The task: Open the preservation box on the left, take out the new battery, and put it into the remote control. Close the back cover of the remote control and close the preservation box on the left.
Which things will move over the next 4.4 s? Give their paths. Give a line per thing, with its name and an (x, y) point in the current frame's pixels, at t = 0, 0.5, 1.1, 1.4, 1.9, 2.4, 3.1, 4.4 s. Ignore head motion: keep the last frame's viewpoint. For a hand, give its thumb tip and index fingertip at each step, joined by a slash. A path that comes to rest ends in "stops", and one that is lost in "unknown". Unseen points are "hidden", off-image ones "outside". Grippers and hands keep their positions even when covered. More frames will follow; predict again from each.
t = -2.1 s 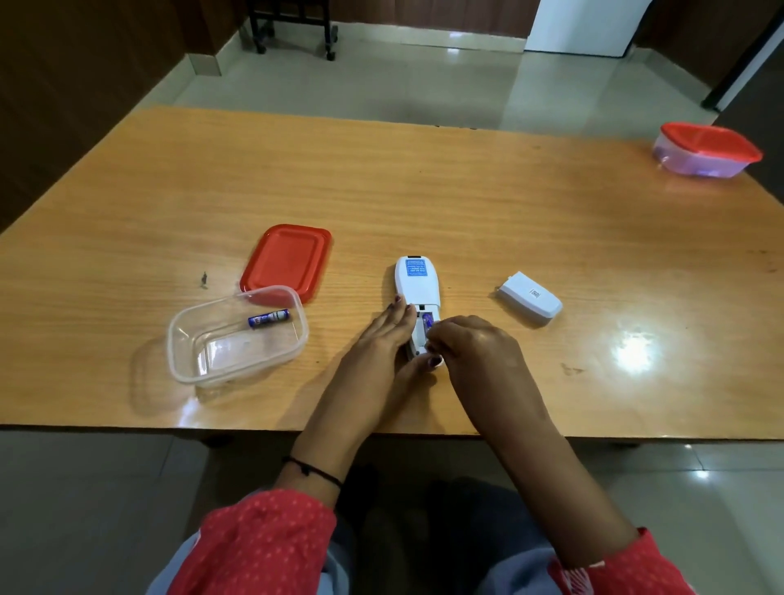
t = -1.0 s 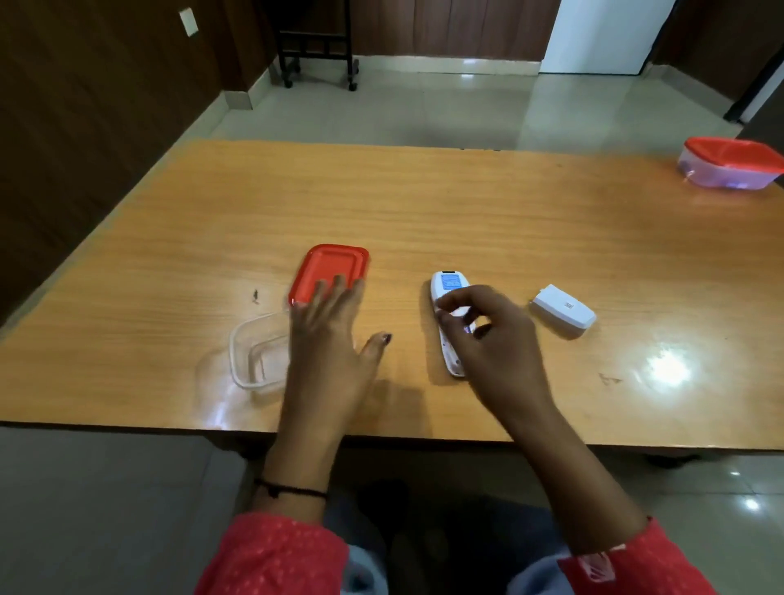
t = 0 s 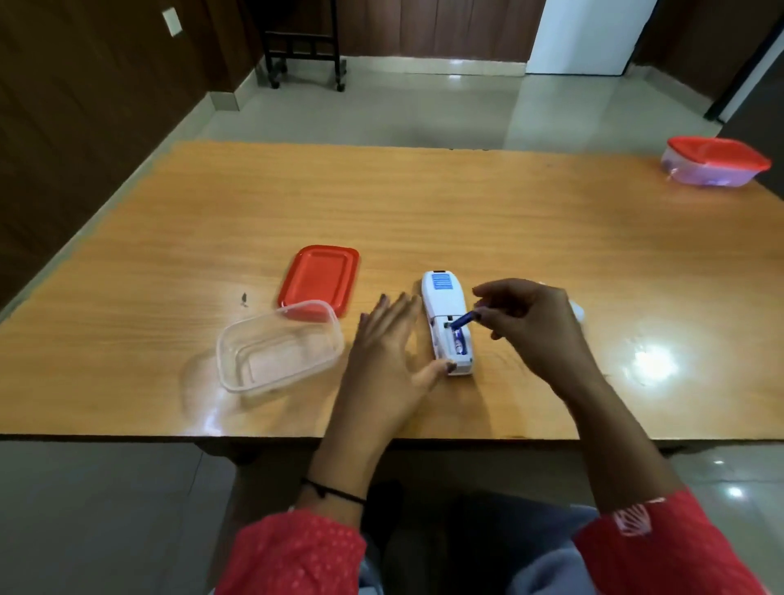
white remote control: (447, 320) (446, 317) (448, 318) (451, 320) (451, 315) (448, 318) (424, 301) (443, 295)
white battery cover: (577, 312) (577, 312) (577, 312) (559, 303) (466, 337) (476, 335) (456, 328) (460, 326)
blue battery: (466, 319) (450, 341) (452, 338) (453, 337) hidden hidden hidden hidden
left hand: (450, 351)/(417, 280) (469, 358)/(442, 306) (462, 354)/(443, 310) (464, 351)/(431, 296) (429, 320)/(444, 295) (429, 310)/(451, 307) (435, 295)/(448, 287) (435, 293)/(459, 283)
right hand: (478, 313)/(473, 295) (447, 313)/(448, 310) (442, 330)/(441, 332) (539, 303)/(557, 267) (444, 342)/(468, 305) (448, 344)/(468, 314) (435, 343)/(445, 305) (483, 304)/(445, 303)

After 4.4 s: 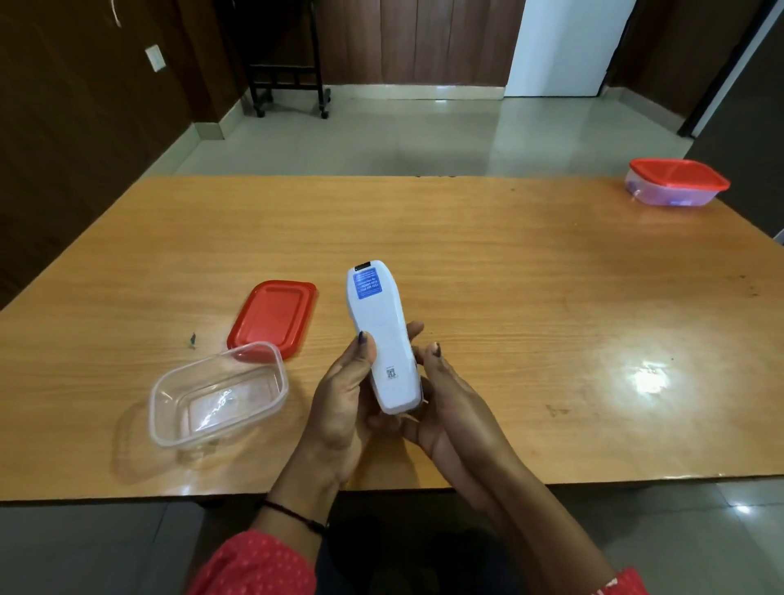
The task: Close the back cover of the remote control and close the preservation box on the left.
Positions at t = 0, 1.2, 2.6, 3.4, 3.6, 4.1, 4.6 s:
white remote control: (383, 335) (453, 300) stops
clear plastic box: (219, 396) (219, 396) (204, 407) (238, 442) (231, 448) (260, 393) (328, 392)
red plastic lid: (272, 318) (272, 318) (281, 265) (234, 405) (233, 412) (276, 437) (329, 374)
left hand: (374, 334)/(403, 321) (444, 335)/(443, 307) (152, 383)/(169, 355) (179, 385)/(188, 358) (183, 384)/(187, 358) (234, 361)/(238, 347) (284, 338)/(290, 320)
right hand: (419, 346)/(385, 344) (467, 313)/(465, 298) (348, 254)/(331, 282) (299, 385)/(298, 424) (288, 403)/(295, 427) (335, 378)/(322, 389) (394, 355)/(379, 335)

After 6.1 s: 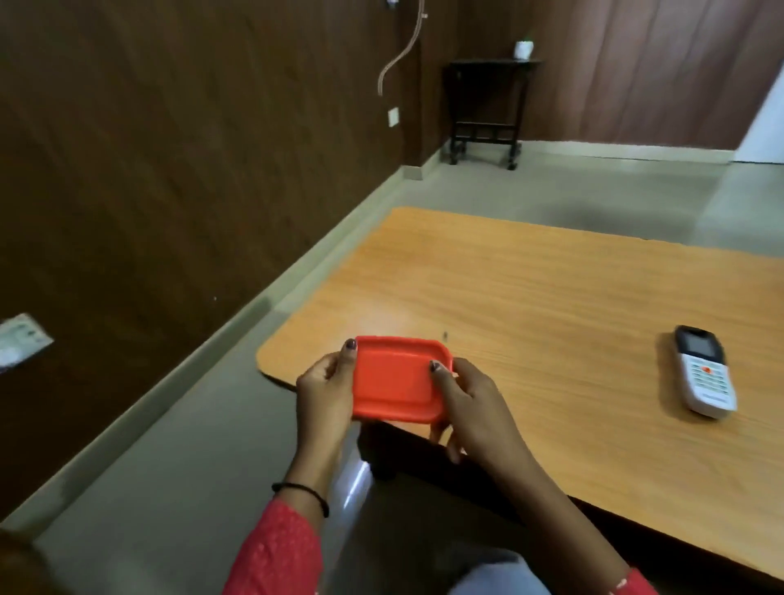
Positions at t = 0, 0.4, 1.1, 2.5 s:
white remote control: (704, 371) (704, 371) (704, 371) (692, 323)
clear plastic box: (399, 390) (301, 355) (276, 354) hidden
red plastic lid: (399, 379) (300, 339) (276, 335) hidden
left hand: (354, 338)/(366, 366) (266, 341)/(270, 330) (315, 332)/(331, 312) (626, 349)/(608, 315)
right hand: (436, 358)/(426, 359) (329, 344)/(333, 344) (416, 349)/(421, 328) (669, 333)/(707, 314)

